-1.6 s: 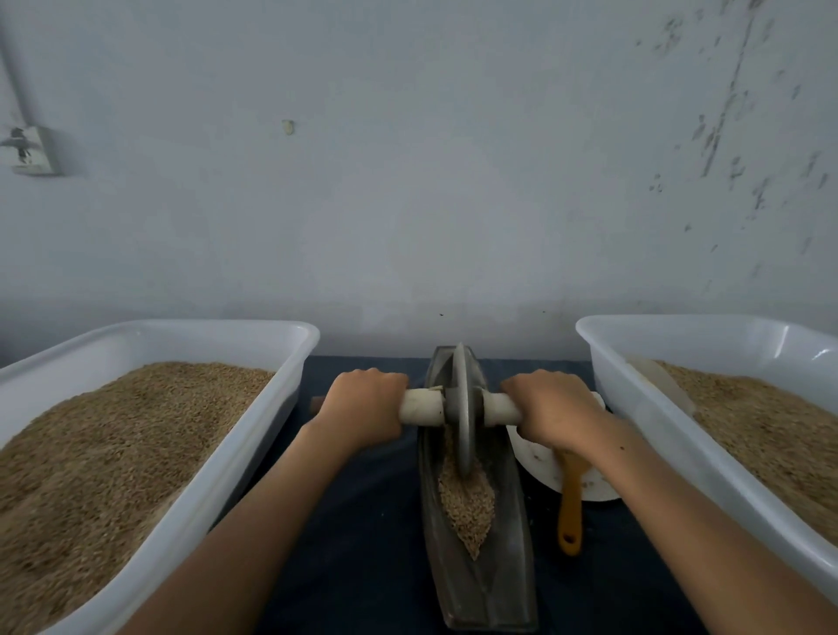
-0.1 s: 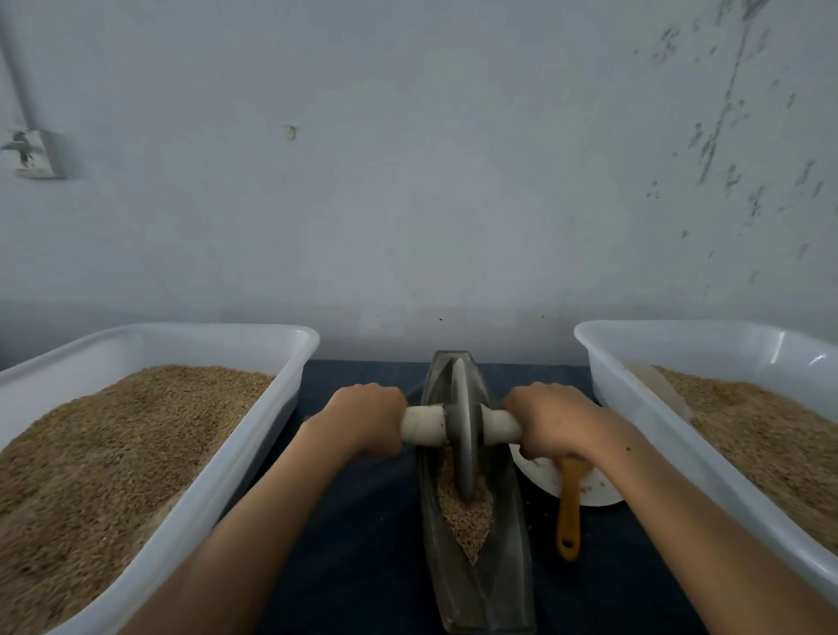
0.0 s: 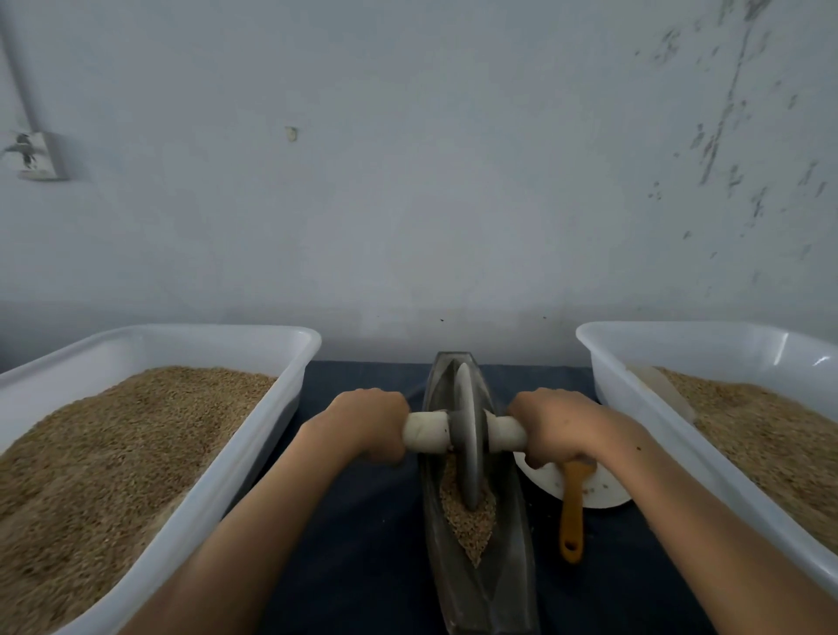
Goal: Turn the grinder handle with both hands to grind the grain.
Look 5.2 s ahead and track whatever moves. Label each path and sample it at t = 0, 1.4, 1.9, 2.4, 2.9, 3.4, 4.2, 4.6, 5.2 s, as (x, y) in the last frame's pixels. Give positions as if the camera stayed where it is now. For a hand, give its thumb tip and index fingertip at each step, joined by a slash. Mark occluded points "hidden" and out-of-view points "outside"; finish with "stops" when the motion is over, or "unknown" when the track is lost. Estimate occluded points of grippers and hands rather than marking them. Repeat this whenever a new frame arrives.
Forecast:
metal grinding wheel with axle handle: (467, 432) (465, 431) (463, 415) (462, 410) (468, 424) (466, 427) (466, 431) (464, 411) (466, 411)
left hand: (398, 453)/(397, 421) (398, 453)/(399, 427) (406, 421)/(404, 400) (406, 413)/(404, 396) (403, 434)/(400, 411) (401, 444)/(401, 420) (401, 453)/(402, 426) (412, 413)/(413, 394) (409, 405)/(410, 389)
right hand: (527, 455)/(512, 432) (527, 450)/(517, 433) (517, 423)/(502, 408) (509, 406)/(499, 398) (522, 439)/(502, 422) (524, 441)/(510, 426) (526, 448)/(512, 432) (514, 408)/(508, 400) (512, 409)/(505, 403)

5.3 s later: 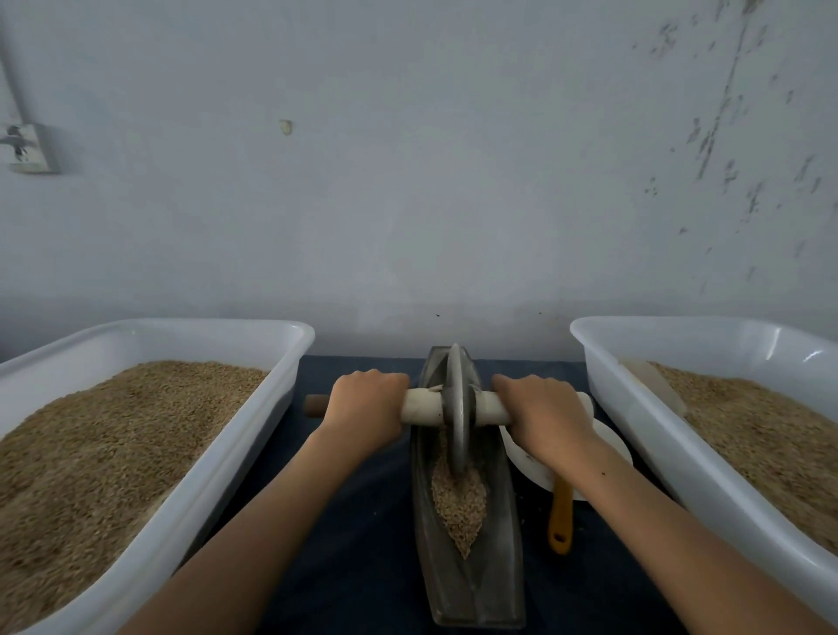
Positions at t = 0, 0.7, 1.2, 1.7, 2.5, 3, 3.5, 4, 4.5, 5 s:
metal grinding wheel with axle handle: (458, 407) (458, 405) (459, 406) (462, 424) (460, 418) (460, 425) (454, 407) (459, 408) (459, 423) (458, 409)
left hand: (402, 407)/(401, 388) (405, 399)/(404, 384) (405, 401)/(405, 385) (395, 445)/(396, 418) (397, 433)/(397, 409) (391, 455)/(387, 431) (402, 413)/(402, 392) (407, 405)/(404, 387) (393, 446)/(398, 421) (398, 419)/(400, 394)
right hand: (506, 405)/(500, 399) (506, 407)/(495, 394) (512, 414)/(496, 404) (519, 446)/(499, 426) (517, 432)/(499, 416) (518, 443)/(498, 424) (504, 407)/(496, 398) (501, 416)/(498, 400) (523, 443)/(511, 420) (514, 416)/(504, 398)

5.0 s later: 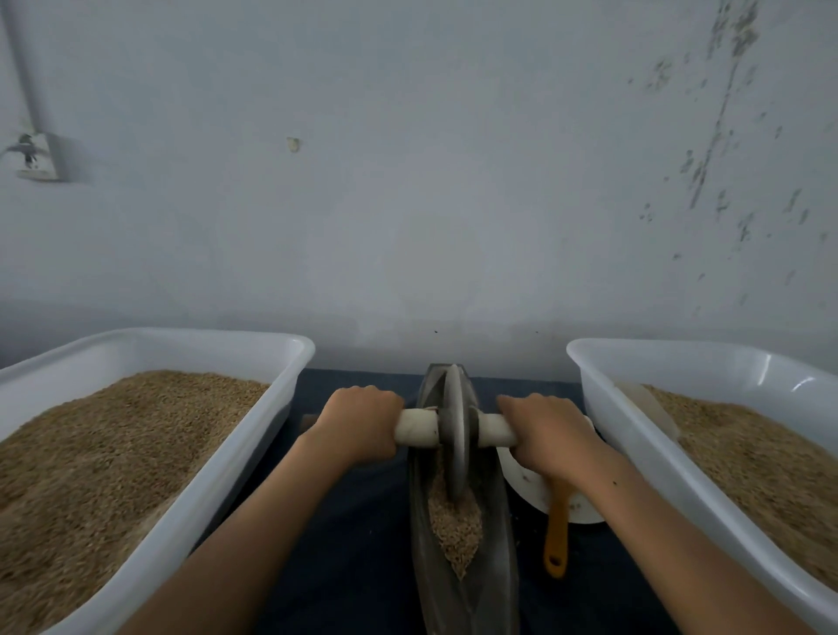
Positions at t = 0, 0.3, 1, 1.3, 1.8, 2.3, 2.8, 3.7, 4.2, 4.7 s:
left hand: (396, 436)/(398, 411) (391, 450)/(392, 425) (394, 448)/(394, 422) (402, 420)/(401, 401) (399, 428)/(399, 407) (394, 453)/(391, 428) (396, 446)/(397, 421) (394, 452)/(394, 425) (392, 456)/(393, 429) (403, 425)/(402, 403)
right hand: (511, 436)/(502, 418) (515, 443)/(500, 427) (515, 448)/(497, 431) (504, 423)/(499, 413) (507, 430)/(495, 412) (515, 458)/(500, 440) (516, 444)/(500, 428) (514, 444)/(495, 431) (514, 447)/(495, 432) (504, 427)/(495, 416)

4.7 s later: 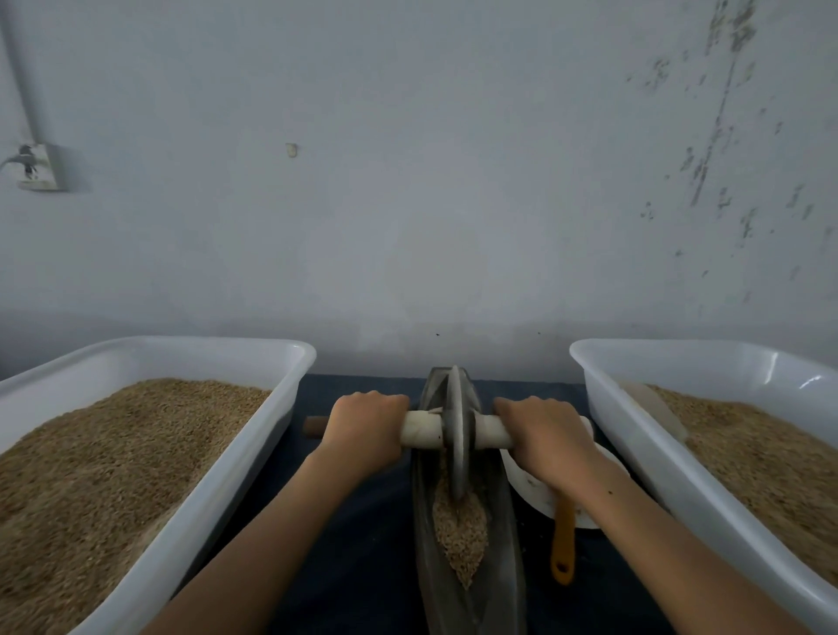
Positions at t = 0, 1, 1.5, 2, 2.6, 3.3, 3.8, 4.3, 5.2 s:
metal grinding wheel with axle handle: (457, 431) (461, 444) (460, 443) (459, 430) (458, 428) (460, 430) (458, 437) (460, 448) (462, 437)
left hand: (405, 431)/(404, 409) (398, 456)/(399, 430) (399, 453)/(402, 427) (408, 430)/(408, 408) (405, 423)/(404, 404) (405, 424)/(404, 404) (399, 444)/(401, 421) (391, 464)/(392, 436) (402, 433)/(403, 412)
right hand: (508, 431)/(498, 420) (522, 459)/(500, 442) (516, 456)/(495, 435) (504, 430)/(493, 416) (508, 428)/(498, 416) (512, 431)/(502, 421) (514, 444)/(498, 429) (520, 472)/(502, 444) (514, 447)/(496, 433)

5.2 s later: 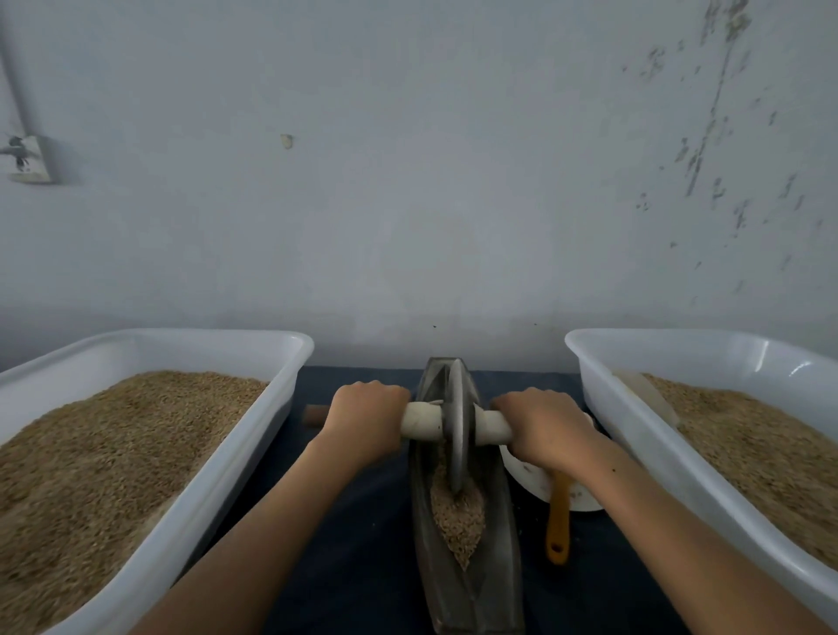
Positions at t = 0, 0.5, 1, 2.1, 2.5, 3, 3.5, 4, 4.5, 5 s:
left hand: (400, 421)/(401, 401) (395, 449)/(397, 425) (403, 430)/(402, 406) (400, 428)/(400, 408) (395, 444)/(393, 418) (405, 409)/(400, 391) (392, 454)/(395, 426) (401, 430)/(399, 405) (404, 420)/(402, 399) (393, 453)/(393, 427)
right hand: (510, 434)/(493, 420) (516, 453)/(497, 436) (506, 429)/(494, 416) (509, 434)/(489, 421) (510, 440)/(498, 427) (505, 417)/(500, 408) (516, 446)/(499, 431) (510, 433)/(496, 419) (506, 419)/(500, 409) (513, 454)/(499, 435)

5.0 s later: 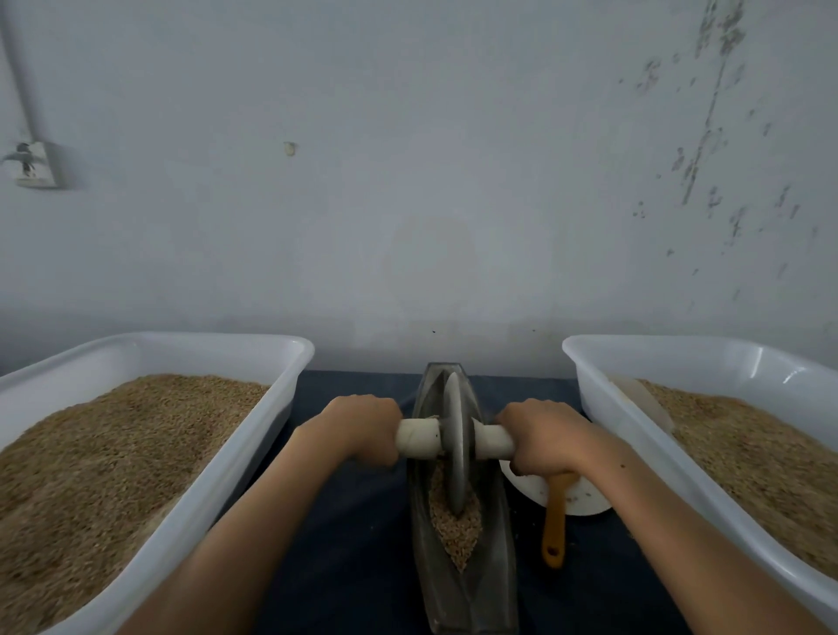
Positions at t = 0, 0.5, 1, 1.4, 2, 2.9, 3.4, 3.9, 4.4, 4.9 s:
metal grinding wheel with axle handle: (456, 439) (455, 424) (455, 422) (456, 435) (453, 428) (457, 435) (454, 421) (455, 425) (456, 437) (455, 422)
left hand: (391, 456)/(392, 431) (399, 423)/(397, 404) (403, 418)/(401, 399) (395, 447)/(392, 422) (399, 437)/(397, 413) (396, 447)/(393, 422) (404, 414)/(401, 398) (402, 424)/(401, 406) (393, 455)/(393, 431) (400, 423)/(400, 404)
right hand: (511, 458)/(497, 439) (504, 428)/(496, 417) (502, 423)/(495, 414) (510, 446)/(498, 436) (505, 431)/(492, 421) (508, 445)/(492, 433) (501, 422)/(496, 410) (504, 426)/(491, 415) (510, 451)/(494, 437) (503, 424)/(497, 415)

